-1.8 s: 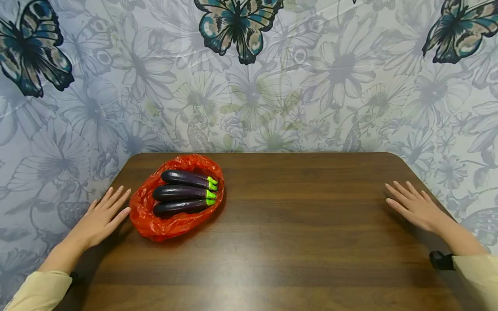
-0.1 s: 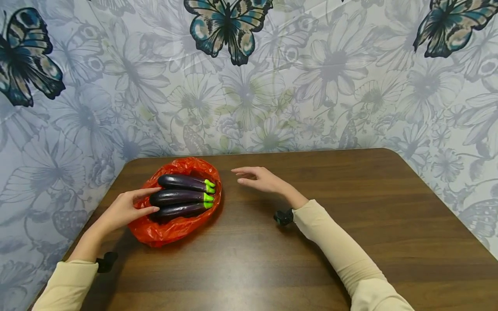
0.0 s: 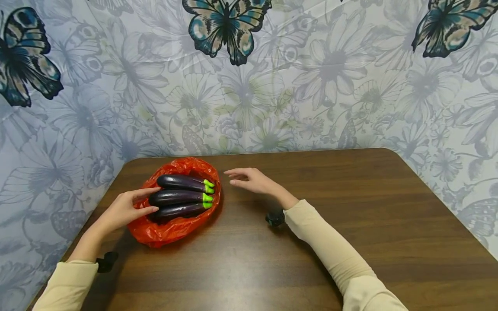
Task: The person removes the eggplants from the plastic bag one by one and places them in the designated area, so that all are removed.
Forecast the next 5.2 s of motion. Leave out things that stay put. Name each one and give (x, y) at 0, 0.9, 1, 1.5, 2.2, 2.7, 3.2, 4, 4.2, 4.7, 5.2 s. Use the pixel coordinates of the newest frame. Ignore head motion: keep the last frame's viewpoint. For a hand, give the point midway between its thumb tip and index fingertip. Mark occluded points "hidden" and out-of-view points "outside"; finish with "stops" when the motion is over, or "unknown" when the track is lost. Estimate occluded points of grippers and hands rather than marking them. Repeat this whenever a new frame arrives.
purple eggplant with green stem: (181, 198) (180, 196) (180, 196) (177, 190) (197, 225) (207, 240) stops
left hand: (157, 200) (156, 198) (155, 198) (150, 194) (165, 229) (179, 243) (182, 243) (183, 240) (182, 240) (170, 237) (159, 180)
right hand: (227, 179) (216, 183) stops

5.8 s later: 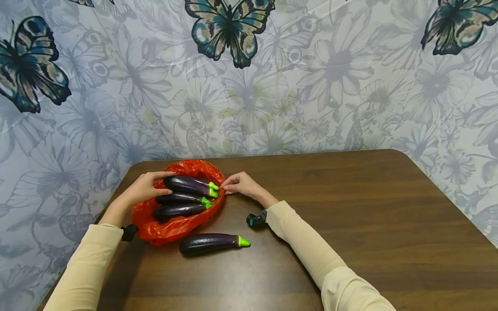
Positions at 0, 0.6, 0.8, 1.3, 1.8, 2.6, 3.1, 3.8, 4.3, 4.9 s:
purple eggplant with green stem: (191, 185) (192, 185) (191, 186) (189, 186) (189, 185) (187, 194) (188, 215) (193, 256) (199, 262) (203, 257)
left hand: (171, 183) (173, 183) (173, 184) (170, 185) (169, 186) (162, 198) (161, 221) (167, 259) (173, 266) (179, 261)

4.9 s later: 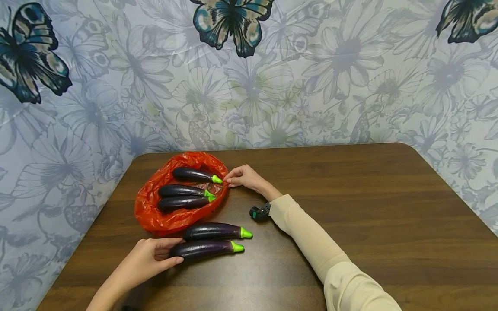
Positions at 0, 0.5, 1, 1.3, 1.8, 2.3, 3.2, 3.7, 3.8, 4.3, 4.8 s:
left hand: (182, 252) (183, 250) (183, 252) (182, 253) (182, 255) (183, 252) (180, 249) (159, 211) (157, 202) (164, 198) (168, 204)

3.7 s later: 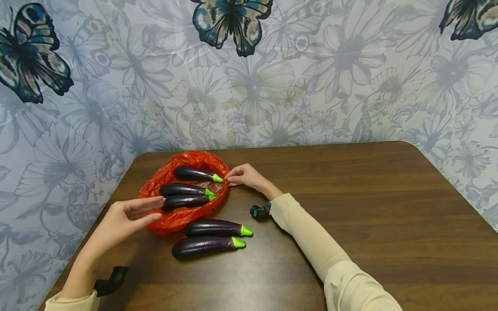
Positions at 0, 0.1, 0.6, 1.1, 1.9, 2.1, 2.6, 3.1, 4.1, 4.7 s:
purple eggplant with green stem: (188, 201) (188, 201) (188, 201) (187, 199) (186, 196) (185, 192) (184, 212) (188, 246) (192, 266) (191, 264)
left hand: (159, 210) (158, 201) (165, 197) (169, 203) (166, 198) (163, 197) (157, 215) (158, 248) (162, 268) (163, 263)

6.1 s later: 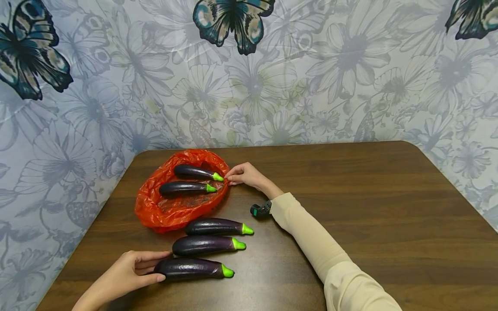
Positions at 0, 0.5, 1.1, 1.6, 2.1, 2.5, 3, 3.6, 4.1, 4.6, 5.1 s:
purple eggplant with green stem: (188, 187) (188, 187) (188, 187) (188, 187) (187, 188) (185, 187) (179, 189) (163, 215) (156, 257) (153, 280) (156, 289)
left hand: (163, 267) (161, 266) (146, 194) (167, 186) (170, 191) (168, 190) (155, 193) (134, 218) (126, 254) (124, 275) (127, 285)

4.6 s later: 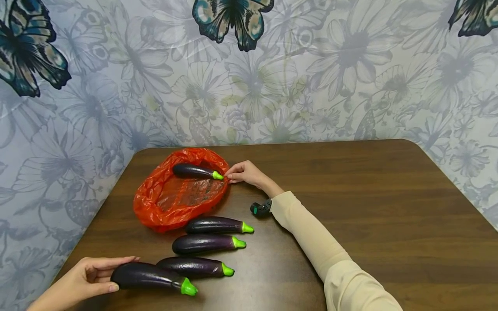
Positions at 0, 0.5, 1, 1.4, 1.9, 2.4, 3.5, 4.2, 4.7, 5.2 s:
purple eggplant with green stem: (153, 276) (156, 285) (160, 285) (162, 285) (164, 286) (164, 288) (160, 288) (159, 289) (160, 291) (164, 289)
left hand: (123, 271) (126, 281) (129, 284) (133, 284) (134, 284) (135, 285) (132, 286) stops

